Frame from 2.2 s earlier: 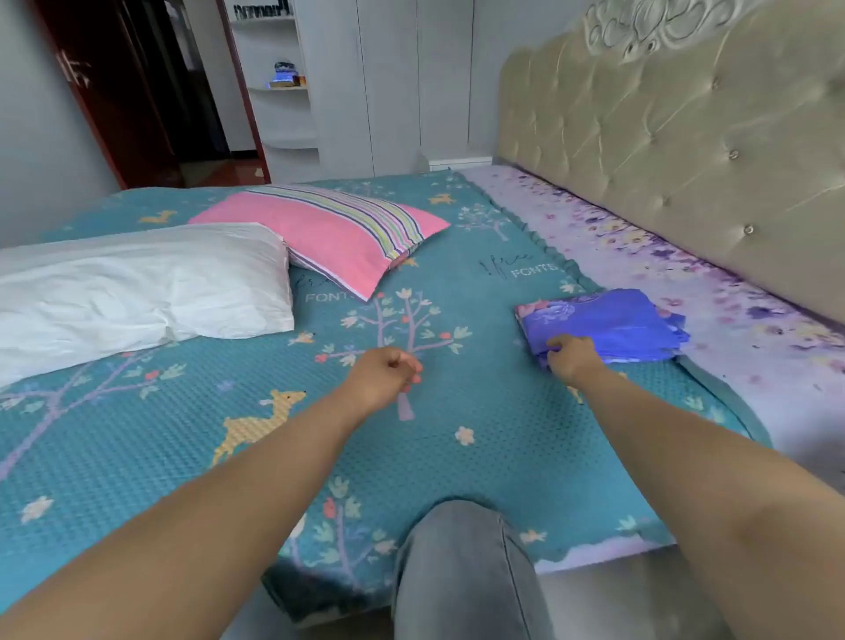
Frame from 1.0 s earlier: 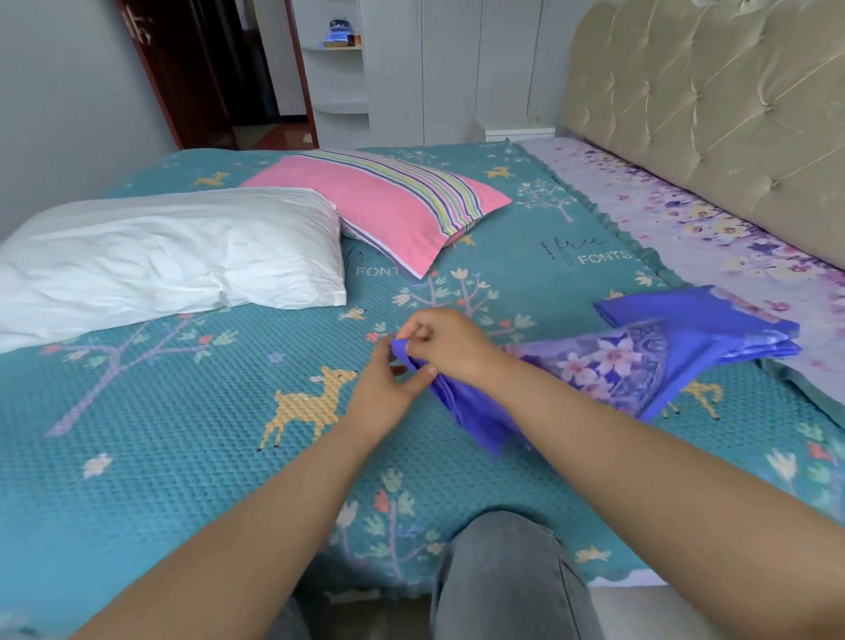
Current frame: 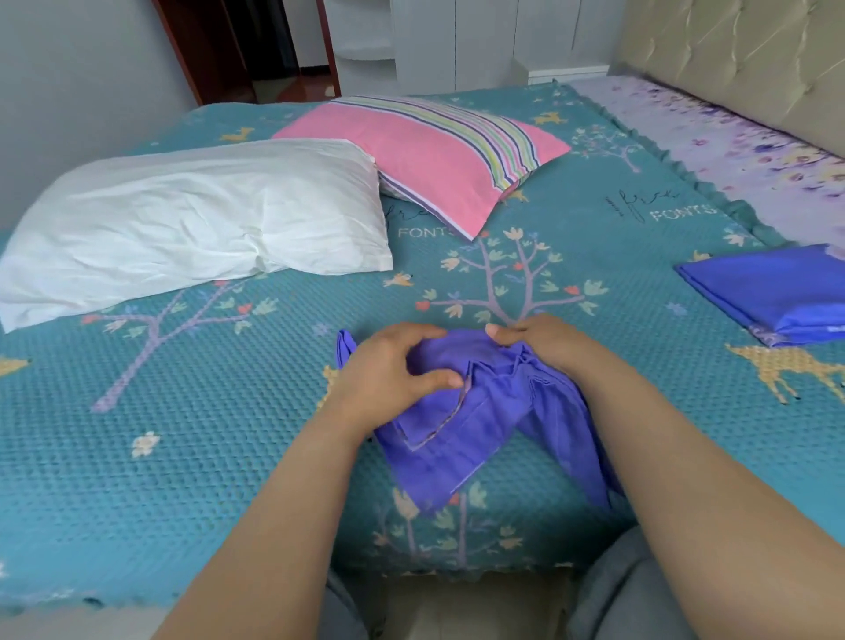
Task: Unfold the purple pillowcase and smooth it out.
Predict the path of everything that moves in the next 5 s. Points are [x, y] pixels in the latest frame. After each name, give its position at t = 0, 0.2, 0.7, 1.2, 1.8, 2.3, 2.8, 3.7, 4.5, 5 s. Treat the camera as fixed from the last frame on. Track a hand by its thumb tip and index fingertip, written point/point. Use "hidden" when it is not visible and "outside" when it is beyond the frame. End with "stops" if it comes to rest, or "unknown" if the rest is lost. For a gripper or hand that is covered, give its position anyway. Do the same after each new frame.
purple floral pillowcase: [486, 396] [489, 394] [478, 390] [390, 264] [409, 403] [404, 360] [378, 343] [362, 409] [352, 371] [367, 374]
left hand: [464, 378]/[445, 334] [456, 396]/[443, 360] [426, 331]/[441, 353] [181, 321]/[184, 297] [319, 404]/[299, 375] [249, 326]/[243, 345] [200, 316]/[194, 314] [338, 304]/[304, 251] [153, 318]/[109, 293] [334, 303]/[349, 307]
right hand: [480, 330]/[491, 351] [507, 300]/[516, 311] [433, 336]/[451, 360] [585, 250]/[571, 238] [501, 386]/[540, 379] [556, 298]/[555, 285] [592, 269]/[584, 256] [474, 309]/[490, 311] [365, 367]/[354, 365] [400, 347]/[398, 351]

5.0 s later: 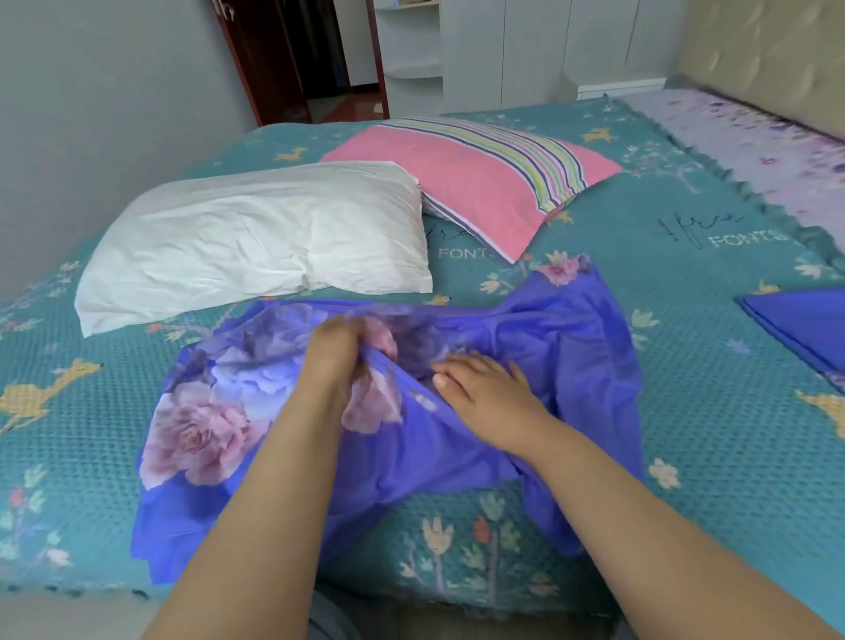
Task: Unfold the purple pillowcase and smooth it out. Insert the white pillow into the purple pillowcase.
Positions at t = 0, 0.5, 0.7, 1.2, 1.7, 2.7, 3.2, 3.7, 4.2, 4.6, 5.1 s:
purple floral pillowcase: [403, 409] [352, 408] [344, 416] [319, 413] [265, 374] [301, 495] stops
white pillow: [257, 238] [257, 238] [257, 238] [257, 238] [257, 238] [328, 240] [499, 169] [683, 342] [731, 331] [843, 224] outside
left hand: [374, 330]/[388, 336] [288, 278]/[325, 271] [308, 305]/[341, 308] [299, 332]/[303, 314] [303, 302]/[306, 297] [248, 206]/[284, 256] [421, 174]/[392, 142] [610, 386]/[600, 360] [486, 381]/[506, 263] [472, 343]/[494, 230] [528, 377]/[515, 353]
right hand: [436, 378]/[434, 379] [446, 346]/[477, 323] [458, 371]/[477, 361] [492, 322]/[488, 341] [396, 238]/[408, 245] [519, 160]/[508, 173] outside [821, 341]/outside [615, 344]/[634, 236] [713, 272]/[697, 202] [622, 514]/[623, 335]

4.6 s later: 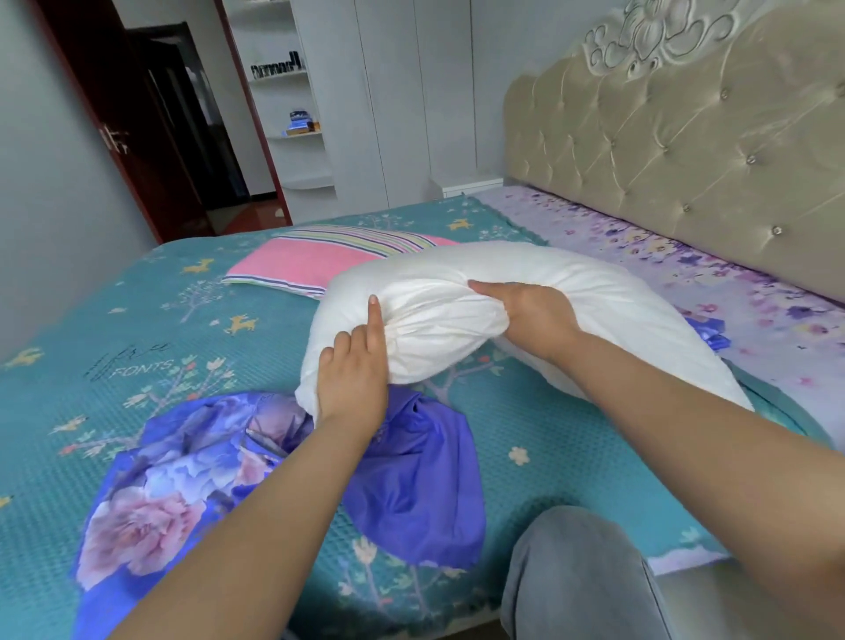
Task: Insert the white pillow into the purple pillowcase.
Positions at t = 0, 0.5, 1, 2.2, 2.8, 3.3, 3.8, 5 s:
purple floral pillowcase: [264, 468] [264, 468] [264, 468] [264, 468] [264, 468] [250, 477] [252, 492] [240, 486]
white pillow: [548, 280] [591, 376] [555, 371] [508, 387] [529, 378] [519, 381] [513, 394] [512, 394]
left hand: [361, 386]/[361, 311] [402, 400]/[395, 389] [408, 433]/[407, 422] [408, 406]/[404, 375] [326, 357]/[301, 346] [272, 429]/[276, 435] [313, 409]/[308, 414] [269, 327]/[266, 344]
right hand: [489, 315]/[471, 279] [463, 468]/[446, 360] [417, 453]/[407, 368] [406, 402]/[413, 370] [410, 414]/[409, 375] [401, 367]/[425, 326] [374, 402]/[393, 363] [359, 472]/[355, 438]

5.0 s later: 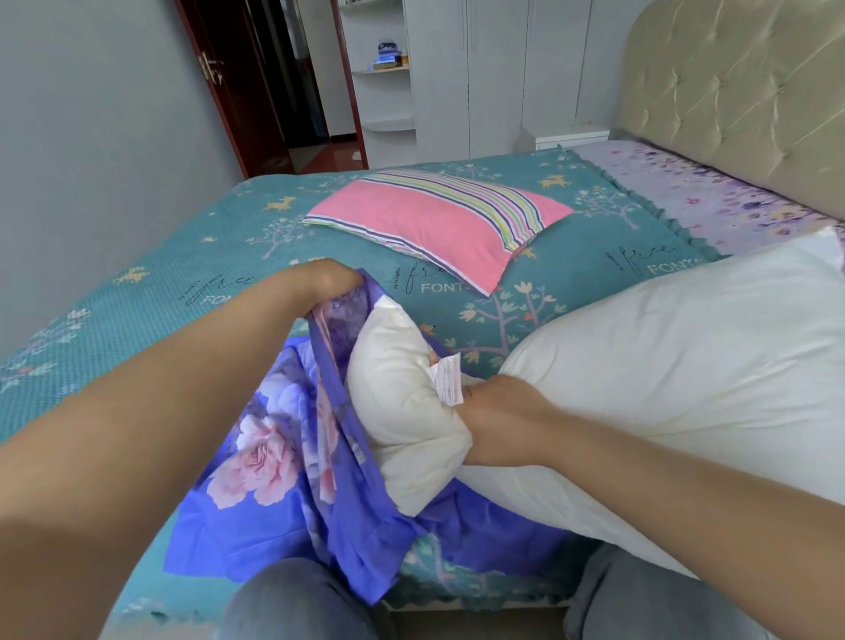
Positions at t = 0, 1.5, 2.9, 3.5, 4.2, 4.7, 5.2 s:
purple floral pillowcase: [337, 462] [352, 480] [356, 468] [358, 458] [384, 345] [357, 363] [390, 372]
white pillow: [640, 396] [661, 401] [647, 398] [629, 395] stops
left hand: [358, 277]/[354, 295] [388, 304]/[392, 289] [350, 344]/[356, 330] [359, 359]/[383, 335] [390, 377]/[385, 368] [419, 351]/[437, 333] [384, 426]/[360, 408]
right hand: [442, 449]/[440, 410] [445, 429]/[443, 410] [430, 399]/[440, 381] [431, 397]/[444, 379] [436, 395]/[453, 368] [433, 393]/[450, 367] [443, 387]/[466, 353]

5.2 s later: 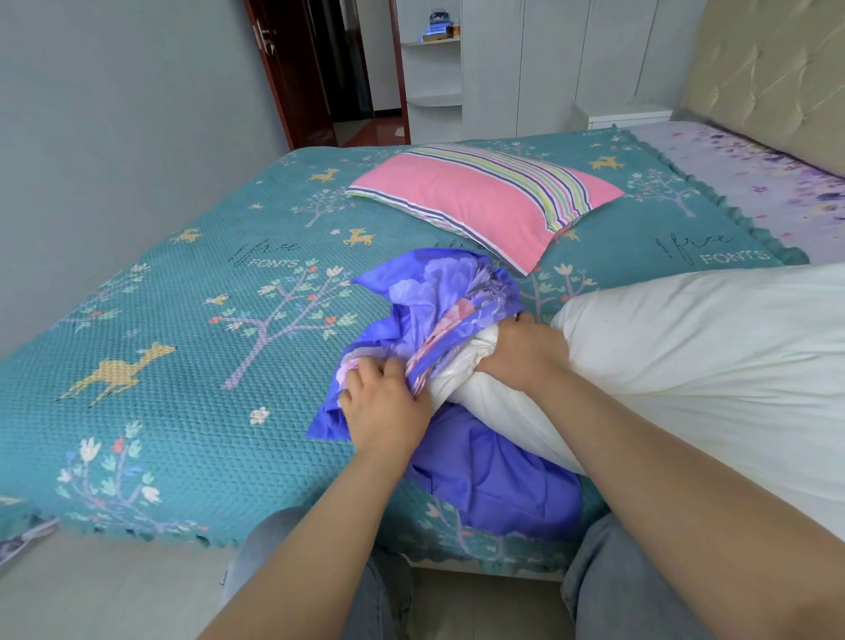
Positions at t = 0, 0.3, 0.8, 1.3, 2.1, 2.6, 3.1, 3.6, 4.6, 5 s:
purple floral pillowcase: [422, 343] [409, 348] [405, 346] [418, 342] [420, 368] [411, 367] [415, 363] [431, 345] [446, 364] [448, 365]
white pillow: [667, 376] [653, 385] [642, 387] [650, 387] [658, 403] [648, 395] [659, 407] [691, 403] [732, 413] [732, 415]
left hand: [417, 387]/[394, 368] [405, 396]/[391, 382] [390, 386]/[379, 367] [450, 388]/[449, 382] [375, 373]/[356, 397] [372, 363]/[378, 391] [390, 352]/[379, 371] [372, 329]/[376, 332] [350, 356]/[331, 345] [392, 351]/[388, 333]
right hand: [476, 356]/[501, 326] [462, 384]/[458, 329] [445, 383]/[456, 367] [448, 368]/[458, 373] [454, 355]/[451, 357] [422, 396]/[427, 385] [430, 428]/[460, 429] [473, 397]/[490, 402] [569, 412]/[569, 412] [555, 393]/[556, 399]

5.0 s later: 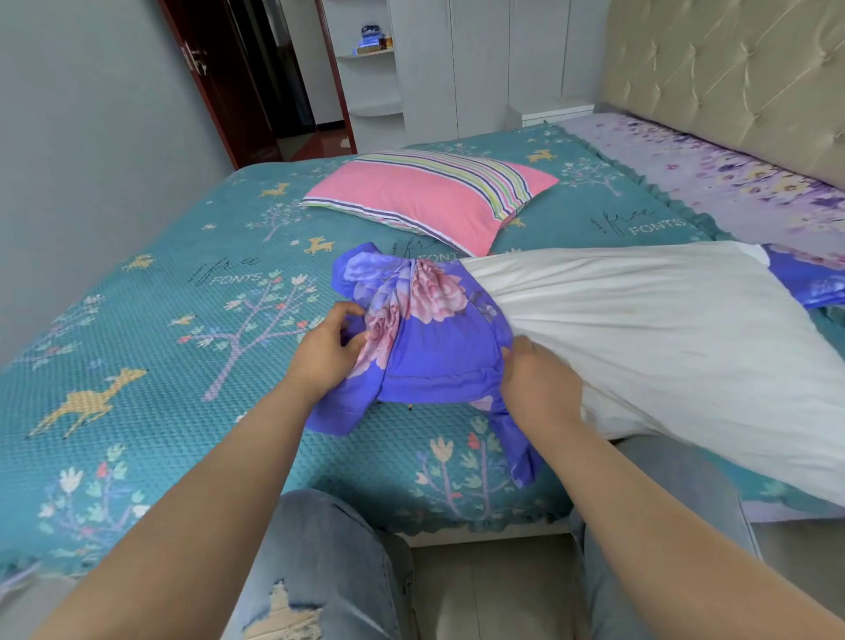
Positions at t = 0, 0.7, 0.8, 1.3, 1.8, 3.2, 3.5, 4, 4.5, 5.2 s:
purple floral pillowcase: [420, 340] [423, 334] [423, 333] [419, 342] [402, 349] [415, 348] [441, 334] [427, 359] [419, 344] [410, 389]
white pillow: [654, 343] [655, 345] [659, 345] [654, 345] [624, 347] [669, 344] [682, 317] [677, 344] [669, 349] [678, 343]
left hand: [368, 335]/[362, 320] [351, 302]/[347, 311] [348, 302]/[352, 311] [349, 327]/[357, 337] [361, 363]/[350, 376] [332, 309]/[331, 320] [313, 295]/[308, 303] [334, 340]/[308, 367] [344, 307]/[335, 319] [312, 393]/[297, 391]
right hand: [514, 350]/[517, 356] [497, 342]/[520, 354] [502, 346]/[523, 355] [494, 342]/[497, 360] [454, 362]/[463, 359] [467, 314]/[498, 308] [580, 297]/[575, 284] [514, 390]/[551, 386] [478, 426]/[493, 420] [499, 391]/[527, 374]

